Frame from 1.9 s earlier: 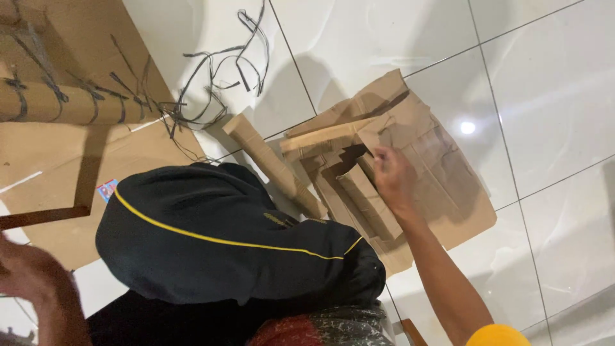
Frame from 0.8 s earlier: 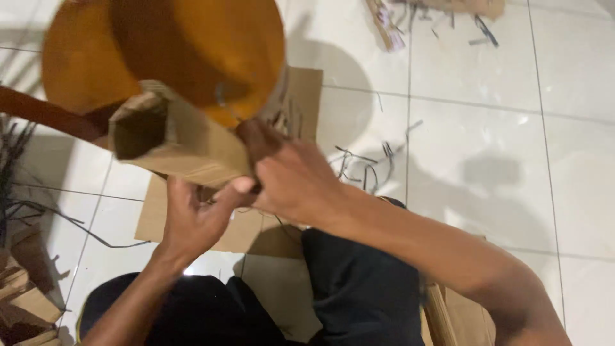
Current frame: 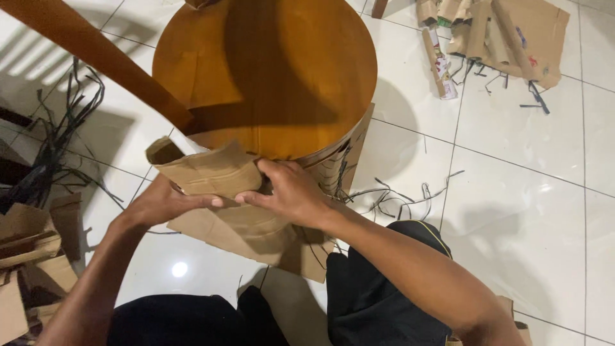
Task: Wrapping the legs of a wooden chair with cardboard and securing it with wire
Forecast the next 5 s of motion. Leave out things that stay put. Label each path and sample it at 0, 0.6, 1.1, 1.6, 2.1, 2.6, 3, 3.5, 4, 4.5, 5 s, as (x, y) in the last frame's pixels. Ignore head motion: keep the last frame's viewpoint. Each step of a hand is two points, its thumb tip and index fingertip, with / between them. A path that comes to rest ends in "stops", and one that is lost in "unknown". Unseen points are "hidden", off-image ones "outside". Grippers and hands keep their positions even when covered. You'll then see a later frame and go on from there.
folded brown cardboard piece: (213, 178) (222, 186) (215, 184) (217, 194) (219, 196) (215, 192) (220, 179) (224, 180) (219, 182) (229, 192) (222, 194)
left hand: (210, 207)/(213, 176) (209, 196)/(192, 181) (189, 186)/(181, 184) (183, 192)/(183, 185) (186, 195)/(186, 189) (185, 190)/(173, 183) (192, 178)/(182, 172) (197, 170)/(190, 162) (216, 175)/(204, 158) (227, 179)/(215, 167) (218, 178)/(214, 168)
right hand: (242, 199)/(263, 184) (252, 196)/(282, 205) (254, 190)/(280, 207) (255, 197)/(267, 209) (253, 199)/(264, 208) (249, 185)/(260, 190) (254, 164)/(257, 160) (267, 164)/(269, 163) (260, 171)/(255, 168) (256, 170)/(259, 169) (227, 190)/(231, 192)

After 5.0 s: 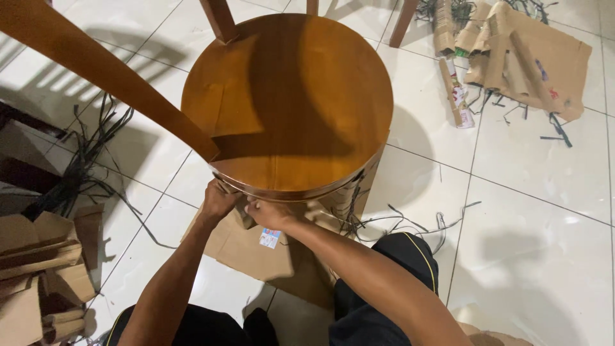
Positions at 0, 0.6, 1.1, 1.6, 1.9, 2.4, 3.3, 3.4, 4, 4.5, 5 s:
folded brown cardboard piece: (244, 213) (238, 212) (264, 226) (249, 218) (246, 197) (241, 198) (236, 205) (236, 204) (250, 207) (243, 218) (240, 215)
wooden chair with round seat: (287, 102) (275, 105) (298, 106) (298, 89) (295, 91) (298, 98) (292, 102) (292, 103) (291, 98) stops
short black tie: hidden (296, 262) (291, 224) (287, 199) (277, 203) (286, 209) (290, 199) (292, 198) (280, 192) (265, 190) (243, 189)
left hand: (242, 198)/(238, 188) (237, 195)/(229, 185) (270, 203)/(260, 193) (275, 196)/(251, 173) (273, 191)/(250, 176) (277, 199)/(264, 183) (279, 199)/(268, 185) (278, 199)/(268, 184) (273, 197)/(269, 186) (243, 174)/(257, 177) (228, 186)/(239, 183)
right hand: (249, 210)/(253, 211) (285, 186)/(281, 199) (339, 176)/(338, 180) (275, 222)/(286, 204) (266, 223)/(274, 202) (277, 217)/(278, 210) (291, 207)/(293, 197) (294, 202)/(299, 191) (278, 207)/(289, 196) (263, 202)/(275, 184) (260, 199)/(270, 185)

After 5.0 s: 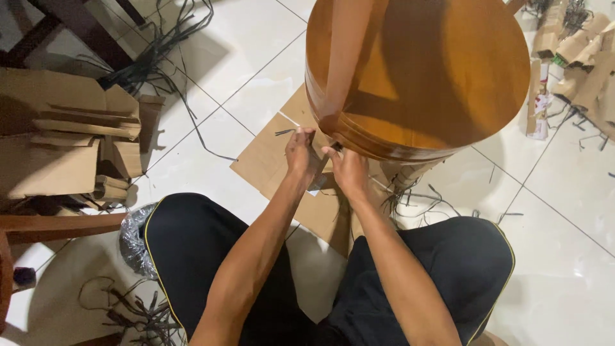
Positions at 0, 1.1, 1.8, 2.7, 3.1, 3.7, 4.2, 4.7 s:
folded brown cardboard piece: (320, 159) (314, 139) stops
short black tie: (312, 137) (313, 148) (323, 145) (317, 143) (317, 142) (316, 137) (325, 145) (324, 142)
left hand: (299, 129)/(310, 130) (303, 152)/(313, 156) (319, 150)/(326, 151) (315, 148)/(316, 153) (298, 142)/(305, 138) (289, 124)/(290, 131) (316, 143)/(313, 145) (316, 143)/(313, 146)
right hand: (326, 152)/(338, 142) (324, 151)/(325, 142) (317, 152)/(311, 154) (321, 154)/(317, 153) (338, 144)/(333, 146) (353, 141)/(351, 138) (347, 135)/(345, 137) (327, 148)/(332, 154)

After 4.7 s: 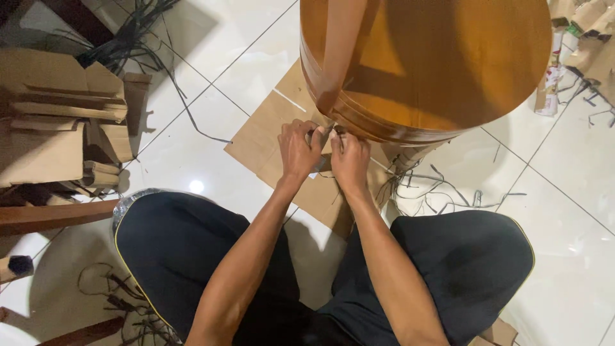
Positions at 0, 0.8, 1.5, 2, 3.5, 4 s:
short black tie: (330, 129) (322, 148) (326, 139) (328, 137) (329, 129) (330, 131)
right hand: (333, 135)/(339, 142) (322, 153)/(313, 155) (330, 142)/(328, 140) (328, 137)/(332, 138) stops

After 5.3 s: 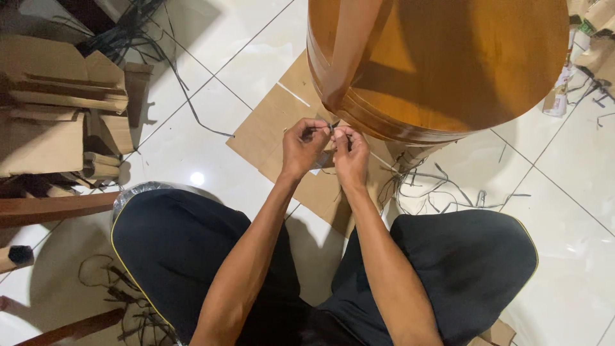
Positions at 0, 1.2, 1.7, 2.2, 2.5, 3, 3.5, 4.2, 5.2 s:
left hand: (328, 133)/(326, 126) (323, 125)/(326, 131) (315, 133)/(313, 118) (334, 131)/(326, 118) (317, 122)/(320, 124) (307, 126)/(309, 128) (312, 129)/(313, 132) (312, 130)/(314, 133) (331, 139)/(332, 138)
right hand: (339, 131)/(336, 130) (337, 138)/(332, 138) (347, 133)/(340, 133) (349, 131)/(348, 129) (356, 131)/(351, 130) (346, 140)/(342, 138) (340, 132)/(340, 132) (342, 133)/(338, 134) (332, 140)/(324, 127)

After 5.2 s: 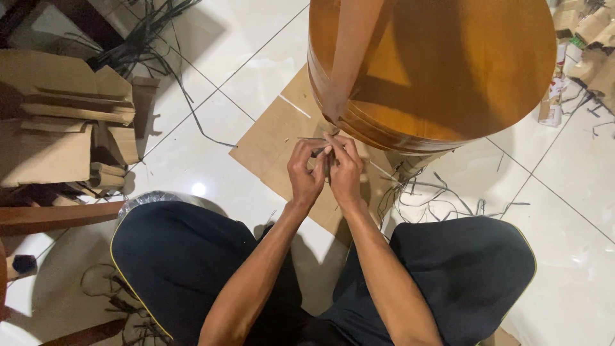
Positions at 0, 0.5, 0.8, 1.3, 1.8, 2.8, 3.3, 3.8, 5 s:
short black tie: (327, 141) (328, 142) (328, 141) (332, 141) (336, 139) (334, 134) (336, 134) (335, 137) (305, 125)
left hand: (328, 146)/(329, 145) (321, 141)/(324, 139) (327, 142)/(328, 143) (332, 142)/(330, 140) (333, 144)/(333, 143) (325, 145)/(328, 137) (328, 146)/(327, 143) (319, 140)/(317, 138) (322, 188)/(321, 183)
right hand: (331, 147)/(322, 135) (330, 143)/(329, 142) (330, 144)/(329, 143) (333, 143)/(332, 141) (337, 141)/(338, 139) (336, 140)/(332, 144) (334, 138)/(336, 141) (348, 140)/(350, 142) (374, 185)/(383, 177)

